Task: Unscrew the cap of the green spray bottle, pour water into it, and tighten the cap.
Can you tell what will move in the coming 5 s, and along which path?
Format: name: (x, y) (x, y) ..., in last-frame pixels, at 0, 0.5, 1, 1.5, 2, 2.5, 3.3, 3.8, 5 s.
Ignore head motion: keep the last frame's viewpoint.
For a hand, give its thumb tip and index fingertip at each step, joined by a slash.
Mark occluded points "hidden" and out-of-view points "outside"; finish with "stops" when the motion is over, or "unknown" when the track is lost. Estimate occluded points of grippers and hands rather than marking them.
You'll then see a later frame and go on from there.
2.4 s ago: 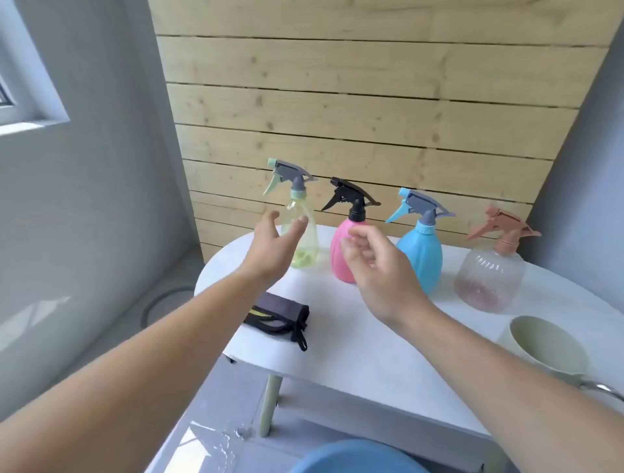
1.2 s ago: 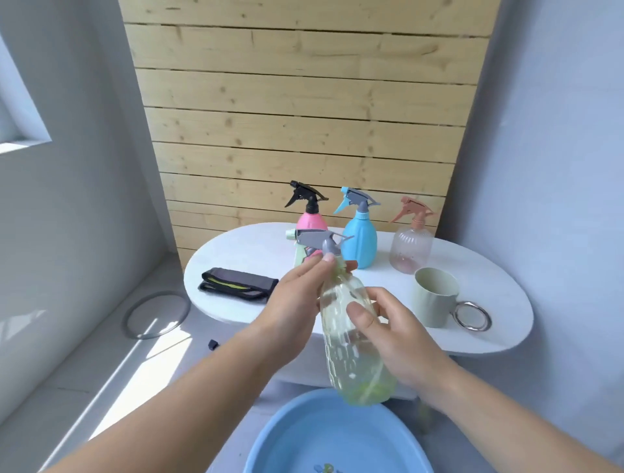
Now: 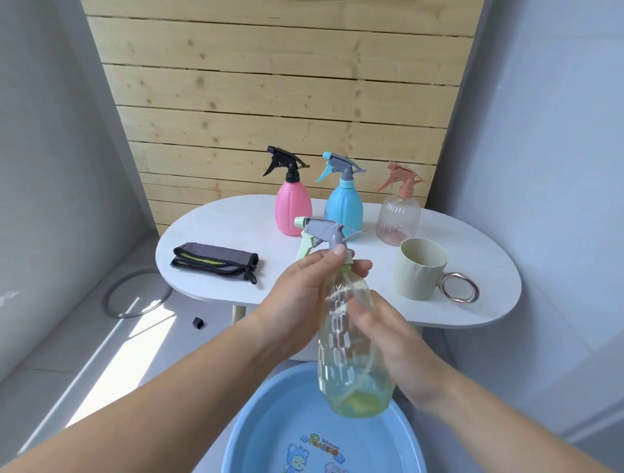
translucent green bottle: (353, 349) (350, 360) (360, 357) (346, 352) (314, 359) (249, 389) (282, 333) (284, 334) (316, 396)
green and grey spray head cap: (323, 233) (349, 247) (363, 236) (352, 239) (319, 245) (352, 232) (349, 250) stops
pale green mug with metal ring handle: (419, 268) (419, 268) (419, 268) (419, 268) (419, 268) (419, 268) (419, 268) (419, 268) (393, 334)
left hand: (346, 248)/(354, 260) (372, 278)/(370, 256) (382, 340)/(359, 318) (354, 328)/(359, 319) (336, 331)/(331, 321) (273, 366)/(277, 352) (297, 319)/(293, 302) (295, 325)/(292, 305) (329, 404)/(328, 358)
right hand: (346, 302)/(332, 301) (359, 259)/(331, 271) (374, 263)/(363, 260) (365, 259)/(353, 262) (324, 260)/(318, 265) (347, 243)/(345, 244) (338, 255)/(347, 253) (347, 263)/(341, 275) (449, 340)/(442, 353)

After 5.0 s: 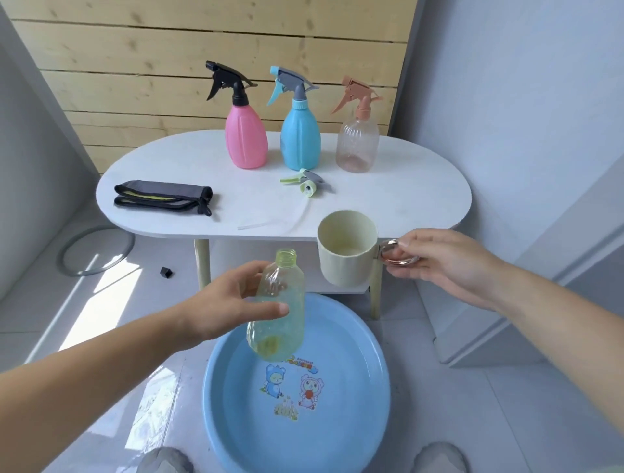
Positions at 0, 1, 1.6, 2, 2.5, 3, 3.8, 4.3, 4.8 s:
translucent green bottle: (277, 310) (267, 375) (265, 379) (264, 378) (262, 368) (277, 359) stops
pale green mug with metal ring handle: (347, 248) (317, 350) (319, 354) (316, 358) (309, 328) (305, 305) (303, 301) stops
left hand: (286, 311)/(287, 276) (274, 381)/(268, 350) (273, 384)/(266, 355) (272, 383)/(264, 354) (269, 376)/(260, 342) (287, 368)/(278, 329) stops
right hand: (398, 246)/(391, 257) (333, 361)/(342, 374) (332, 367)/(346, 376) (332, 358)/(346, 373) (339, 328)/(346, 342) (341, 303)/(351, 323) (335, 298)/(344, 316) (340, 298)/(350, 316) (334, 297)/(335, 314)

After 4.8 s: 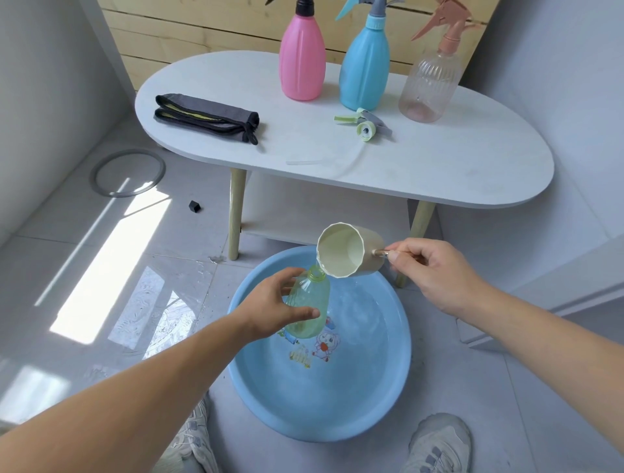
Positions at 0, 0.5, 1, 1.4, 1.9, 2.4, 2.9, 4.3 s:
pale green mug with metal ring handle: (349, 251) (350, 250) (348, 249) (347, 248) (346, 246) (346, 244) (346, 242) (341, 237)
right hand: (385, 252)/(386, 270) (387, 254)/(393, 273) (384, 256)/(386, 270) (383, 257)/(385, 269) (382, 257)/(382, 268) (382, 259)/(381, 269) (381, 260)/(383, 272) (379, 265)/(381, 275)

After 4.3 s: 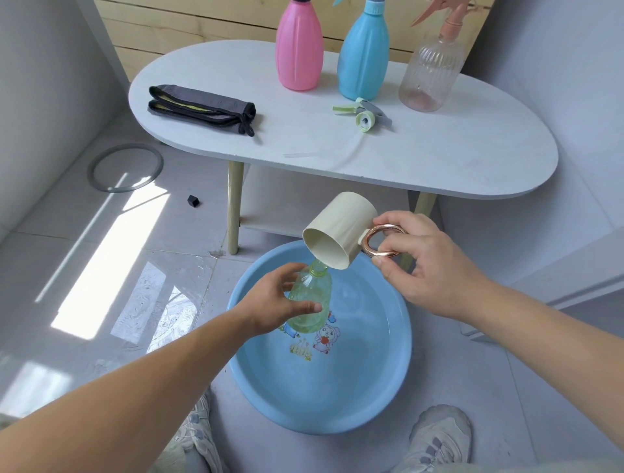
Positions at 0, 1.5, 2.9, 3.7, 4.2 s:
translucent green bottle: (310, 298) (297, 295) (291, 293) (312, 289) (314, 291)
pale green mug with metal ring handle: (340, 229) (336, 304) (338, 300) (356, 240) (356, 237)
left hand: (323, 309)/(311, 270) (308, 303)/(302, 275) (302, 300)/(296, 271) (325, 298)/(320, 262) (327, 300)/(322, 264)
right hand: (378, 258)/(381, 268) (348, 302)/(364, 311) (363, 299)/(368, 315) (406, 239)/(408, 264) (402, 237)/(394, 249)

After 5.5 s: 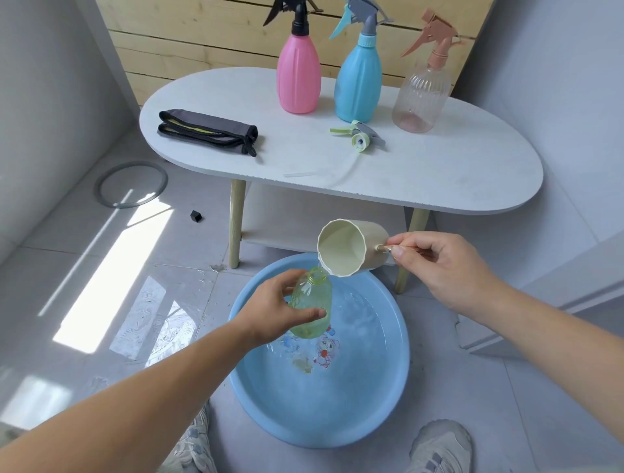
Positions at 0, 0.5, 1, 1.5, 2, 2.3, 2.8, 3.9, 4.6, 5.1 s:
pale green mug with metal ring handle: (351, 247) (350, 246) (350, 244) (349, 243) (349, 242) (349, 241) (346, 240) (337, 235) (340, 313) (340, 315)
left hand: (327, 313)/(318, 279) (327, 313)/(315, 277) (325, 313)/(315, 279) (326, 314)/(314, 278) (326, 315)/(315, 280) (326, 314)/(314, 280) (326, 314)/(316, 281) (325, 315)/(311, 279) (310, 316)/(305, 286) (311, 315)/(304, 286)
right hand: (388, 250)/(386, 261) (391, 249)/(382, 254) (389, 251)/(386, 261) (388, 254)/(386, 262) (388, 256)/(385, 263) (386, 257)/(384, 263) (382, 260)/(384, 271) (374, 269)/(378, 275) (355, 313)/(367, 323) (352, 320)/(367, 330)

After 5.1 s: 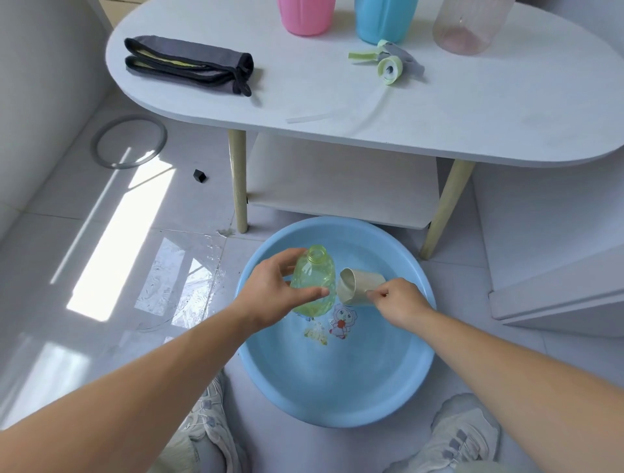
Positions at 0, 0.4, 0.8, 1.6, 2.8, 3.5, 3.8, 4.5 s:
translucent green bottle: (313, 282) (311, 283) (309, 280) (322, 278) (321, 278) (318, 278) (318, 278) (328, 266)
pale green mug with metal ring handle: (359, 288) (354, 286) (360, 256) (360, 206) (369, 205) (369, 226) (370, 278) (357, 294)
left hand: (326, 292)/(317, 258) (324, 292)/(316, 259) (326, 288)/(316, 254) (338, 288)/(330, 251) (338, 288)/(330, 251) (334, 289)/(325, 254) (334, 289)/(325, 253) (344, 276)/(332, 237)
right hand: (373, 292)/(390, 305) (370, 285)/(374, 301) (395, 258)/(409, 274) (424, 209)/(417, 234) (423, 213)/(426, 235) (418, 222)/(416, 243) (393, 271)/(399, 285) (370, 286)/(372, 284)

